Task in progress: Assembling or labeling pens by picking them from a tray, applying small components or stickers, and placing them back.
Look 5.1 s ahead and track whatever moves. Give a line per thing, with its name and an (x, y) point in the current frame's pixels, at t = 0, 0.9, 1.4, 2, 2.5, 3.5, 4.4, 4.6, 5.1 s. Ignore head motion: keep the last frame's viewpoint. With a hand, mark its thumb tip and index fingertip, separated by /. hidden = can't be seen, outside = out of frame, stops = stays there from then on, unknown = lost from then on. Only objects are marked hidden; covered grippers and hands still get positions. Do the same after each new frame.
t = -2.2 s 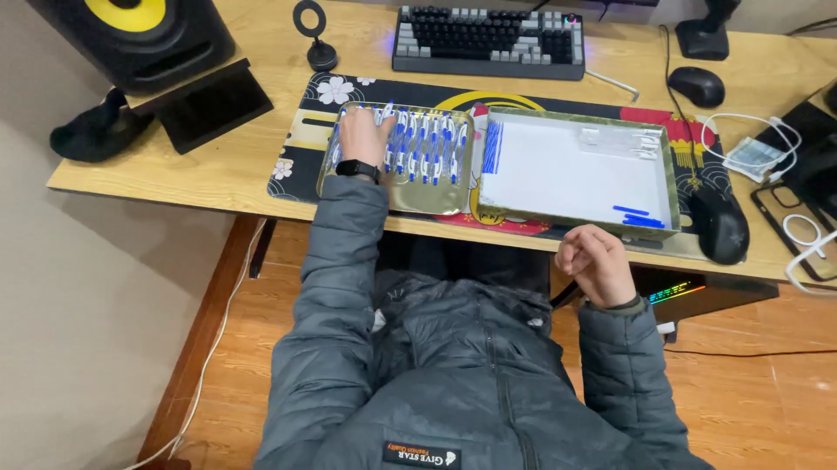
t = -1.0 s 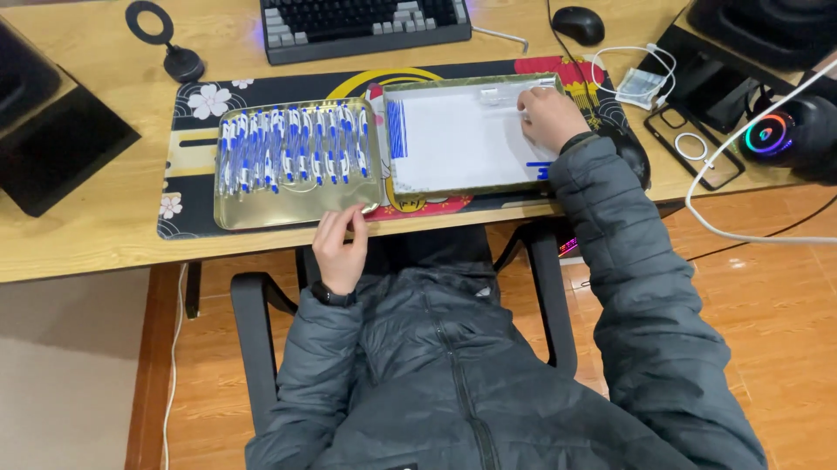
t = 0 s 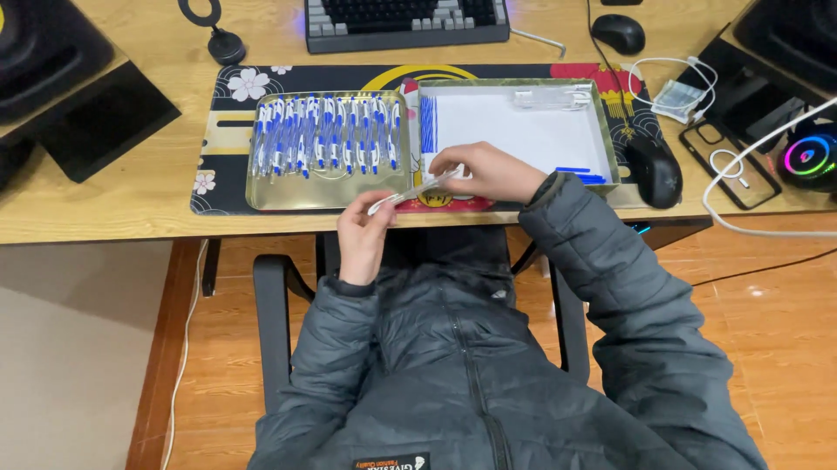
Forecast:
clear pen barrel with white clip: (408, 195) (385, 194) (419, 216) (413, 209) (401, 201) (409, 206) (418, 219) (417, 219) (397, 206)
thin blue ink refill: hidden hidden hidden hidden (436, 126) (469, 143) (453, 187) (461, 176) hidden
left hand: (392, 203)/(389, 192) (384, 197)/(393, 196) (430, 222)/(428, 209) (422, 216)/(418, 204) (408, 205)/(405, 193) (419, 212)/(418, 190) (427, 223)/(431, 202) (427, 222)/(432, 201) (406, 208)/(391, 178)
right hand: (443, 184)/(431, 171) (472, 166)/(473, 166) (443, 206)/(434, 203) (436, 192)/(428, 175) (463, 154)/(441, 135) (472, 153)/(467, 144) (459, 182)/(465, 162) (469, 168)/(480, 150) (541, 140)/(536, 125)

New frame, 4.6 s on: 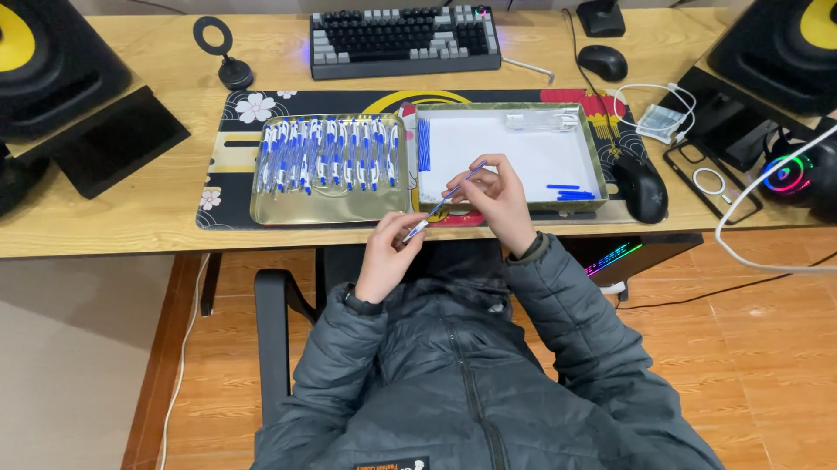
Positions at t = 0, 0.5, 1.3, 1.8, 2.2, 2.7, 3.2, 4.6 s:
clear pen barrel with white clip: (413, 232) (395, 220) (408, 224) (410, 230) (415, 239) (419, 241) (414, 241) (437, 230)
blue pen plunger: (564, 185) (556, 180) (547, 173) (536, 155) (458, 217) (438, 229) (438, 227) (457, 227)
left hand: (424, 235)/(428, 215) (403, 222)/(389, 193) (420, 226)/(415, 200) (424, 230)/(425, 211) (433, 235)/(434, 223) (437, 238)/(438, 227) (435, 235)/(436, 225) (427, 239)/(428, 228)
right hand: (462, 183)/(472, 166) (530, 157)/(525, 144) (545, 182)/(555, 176) (541, 166)/(532, 144) (464, 213)/(465, 199) (444, 228)/(443, 214) (450, 225)/(451, 216) (460, 227)/(461, 219)

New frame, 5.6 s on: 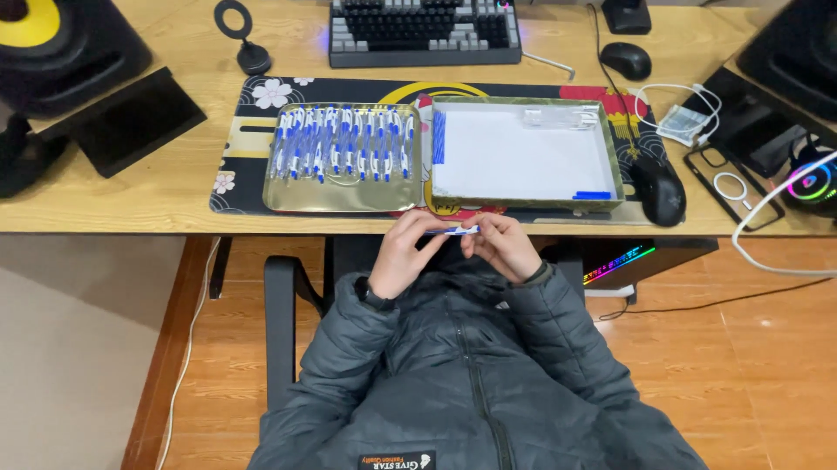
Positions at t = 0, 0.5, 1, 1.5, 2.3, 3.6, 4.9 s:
clear pen barrel with white clip: (452, 231) (459, 226) (464, 226) (462, 234) (305, 144) (309, 137) (309, 137)
left hand: (446, 234)/(449, 227) (449, 232)/(453, 222) (446, 232)/(453, 223) (447, 235)/(453, 227) (315, 145)/(308, 139) (394, 206)/(401, 197) (417, 212)/(421, 205)
right hand: (483, 220)/(463, 223) (490, 213)/(462, 215) (495, 211)/(456, 218) (483, 222)/(456, 223) (504, 207)/(484, 203) (635, 173)/(652, 153) (561, 131)/(565, 108)

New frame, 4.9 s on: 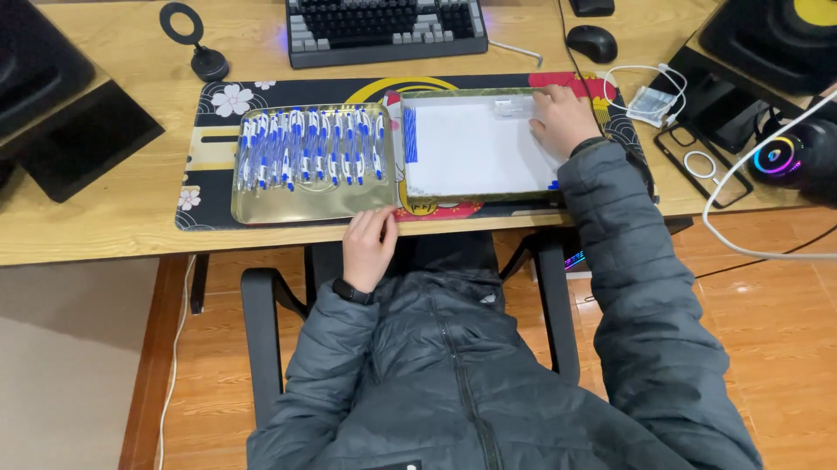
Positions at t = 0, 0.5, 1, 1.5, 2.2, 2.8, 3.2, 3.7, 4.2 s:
clear pen barrel with white clip: hidden (518, 113) (523, 124) (515, 123) (399, 245) (407, 246) (406, 247) (403, 222) (400, 219)
left hand: (391, 216)/(396, 209) (392, 217)/(396, 207) (392, 217)/(397, 210) (392, 217)/(397, 212) (378, 204)/(409, 203) (402, 213)/(421, 211) (402, 214)/(420, 213) (411, 216)/(425, 212) (412, 222)/(408, 207)
right hand: (533, 121)/(535, 97) (534, 126)/(528, 106) (535, 127)/(537, 120) (528, 129)/(531, 121) (400, 250)/(391, 248) (416, 194)/(412, 186) (410, 185)/(411, 182) (426, 173)/(428, 168) (409, 198)/(397, 194)

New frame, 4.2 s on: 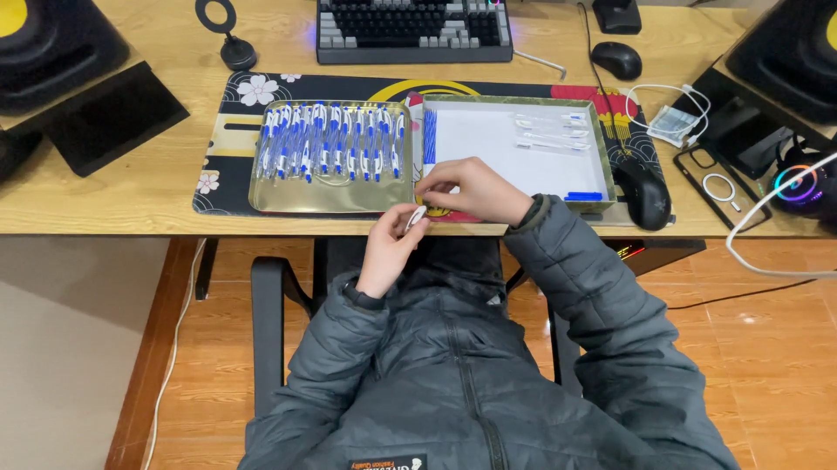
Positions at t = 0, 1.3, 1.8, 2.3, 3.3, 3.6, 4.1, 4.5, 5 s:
clear pen barrel with white clip: (415, 218) (404, 216) (400, 214) (403, 216) (404, 226) (411, 235) (408, 234) (404, 223) (408, 219)
thin blue ink refill: hidden (434, 137) (434, 137) (438, 141) (453, 180) (457, 197) (458, 196) hidden hidden
left hand: (426, 222)/(423, 207) (416, 216)/(414, 202) (412, 215)/(410, 202) (413, 218)/(413, 204) (421, 222)/(422, 212) (428, 230)/(431, 223) (428, 227)/(429, 221) (419, 221)/(420, 204) (421, 221)/(423, 203)
right hand: (426, 197)/(415, 192) (448, 154)/(436, 141) (444, 158)/(434, 146) (455, 160)/(443, 155) (453, 183)/(453, 171) (461, 192)/(460, 181) (463, 188)/(464, 180) (491, 181)/(486, 164) (565, 203)/(566, 193)

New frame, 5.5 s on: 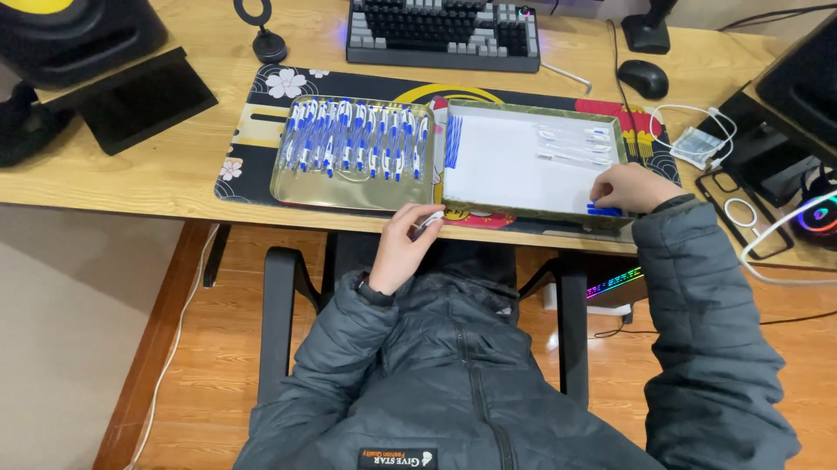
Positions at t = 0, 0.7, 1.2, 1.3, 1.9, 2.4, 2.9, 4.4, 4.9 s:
clear pen barrel with white clip: (429, 221) (438, 243) (439, 243) (439, 244) (440, 243) (448, 246) (457, 230) (466, 239) (465, 239)
blue pen plunger: (599, 204) (477, 234) (470, 234) (470, 235) (465, 235) (461, 243) (476, 228) (482, 240) (481, 240)
left hand: (441, 224)/(445, 208) (458, 240)/(464, 231) (459, 240)/(464, 229) (460, 241)/(463, 231) (459, 241)/(460, 230) (463, 249)/(462, 223) (449, 236)/(454, 223) (452, 239)/(458, 231) (452, 240)/(459, 231)
right hand: (594, 207)/(594, 200) (487, 232)/(491, 223) (478, 234)/(481, 226) (477, 235)/(478, 227) (477, 233)/(477, 226) (464, 245)/(465, 239) (480, 226)/(478, 219) (486, 237)/(460, 229) (485, 238)/(465, 230)

